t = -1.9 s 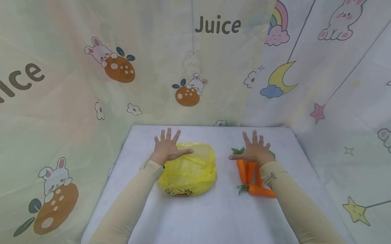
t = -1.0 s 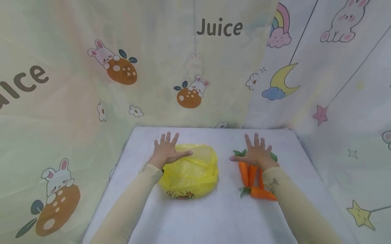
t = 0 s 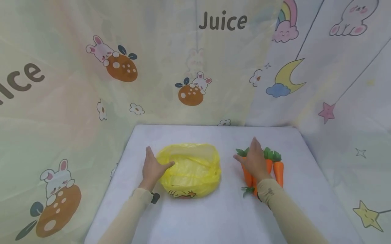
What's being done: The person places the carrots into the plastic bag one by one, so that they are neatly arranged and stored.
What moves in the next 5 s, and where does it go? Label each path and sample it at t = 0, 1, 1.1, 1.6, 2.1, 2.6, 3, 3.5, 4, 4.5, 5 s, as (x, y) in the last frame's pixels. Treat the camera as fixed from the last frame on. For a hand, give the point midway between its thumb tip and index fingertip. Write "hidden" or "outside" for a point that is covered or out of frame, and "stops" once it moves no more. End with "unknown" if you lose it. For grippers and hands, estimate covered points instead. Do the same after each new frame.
orange toy carrot: (247, 175) (241, 166) (240, 166) (229, 154) (198, 156) (189, 152) (185, 159) (179, 169) (180, 170) (181, 169) (176, 166)
left hand: (161, 155) (156, 165) (156, 166) (155, 168) (156, 167) (157, 168) (158, 168) (161, 167) (164, 166) stops
right hand: (247, 147) (245, 165) (245, 165) (231, 149) (200, 149) (190, 145) (189, 153) (180, 167) stops

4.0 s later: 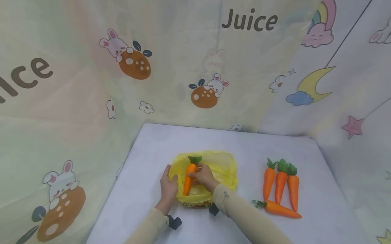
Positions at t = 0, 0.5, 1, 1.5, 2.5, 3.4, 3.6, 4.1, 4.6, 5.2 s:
orange toy carrot: (280, 210) (280, 210) (280, 210) (280, 210) (280, 210) (281, 212) (280, 213) (271, 221) (242, 222) (203, 202)
right hand: (192, 172) (193, 173) (191, 173) (206, 167) (270, 189) (274, 213) (273, 213) (262, 215) (236, 209) (201, 188)

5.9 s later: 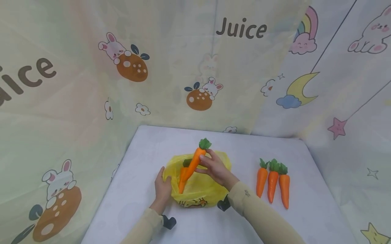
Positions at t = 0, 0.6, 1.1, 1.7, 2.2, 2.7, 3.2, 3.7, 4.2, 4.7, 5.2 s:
orange toy carrot: (195, 161) (192, 173) (192, 177) stops
right hand: (201, 153) (196, 166) (194, 172) (197, 171) (197, 171) (197, 172) (214, 161) (251, 148) (266, 161) (265, 173) (264, 178)

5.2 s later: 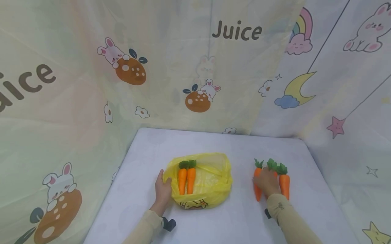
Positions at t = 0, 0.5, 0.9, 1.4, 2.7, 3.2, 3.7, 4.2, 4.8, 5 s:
orange toy carrot: (257, 181) (254, 184) (243, 179) (231, 171) (201, 172) (201, 177) stops
right hand: (264, 178) (257, 180) (245, 174) (233, 163) (203, 168) (203, 176) (203, 175) (202, 173) (203, 174) (212, 167)

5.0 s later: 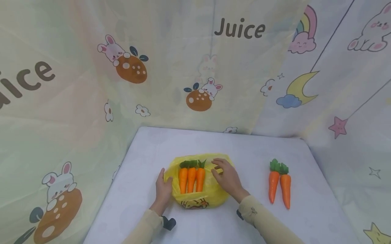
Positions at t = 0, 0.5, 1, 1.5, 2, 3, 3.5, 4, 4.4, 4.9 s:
orange toy carrot: (274, 183) (274, 183) (274, 183) (274, 183) (273, 182) (254, 178) (239, 170) (221, 162) (216, 165) (210, 174)
right hand: (213, 166) (245, 150) (269, 162) (274, 175) (277, 180) (257, 172) (240, 164) (223, 156) (220, 159) (212, 170)

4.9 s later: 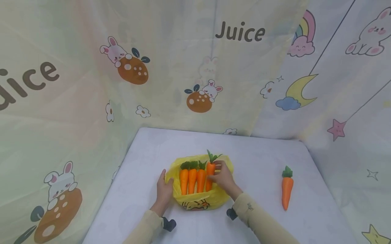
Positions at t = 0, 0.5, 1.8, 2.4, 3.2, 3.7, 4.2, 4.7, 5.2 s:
right hand: (212, 171) (210, 176) (211, 176) (215, 173) (255, 156) (286, 163) (294, 181) (291, 186) (287, 188)

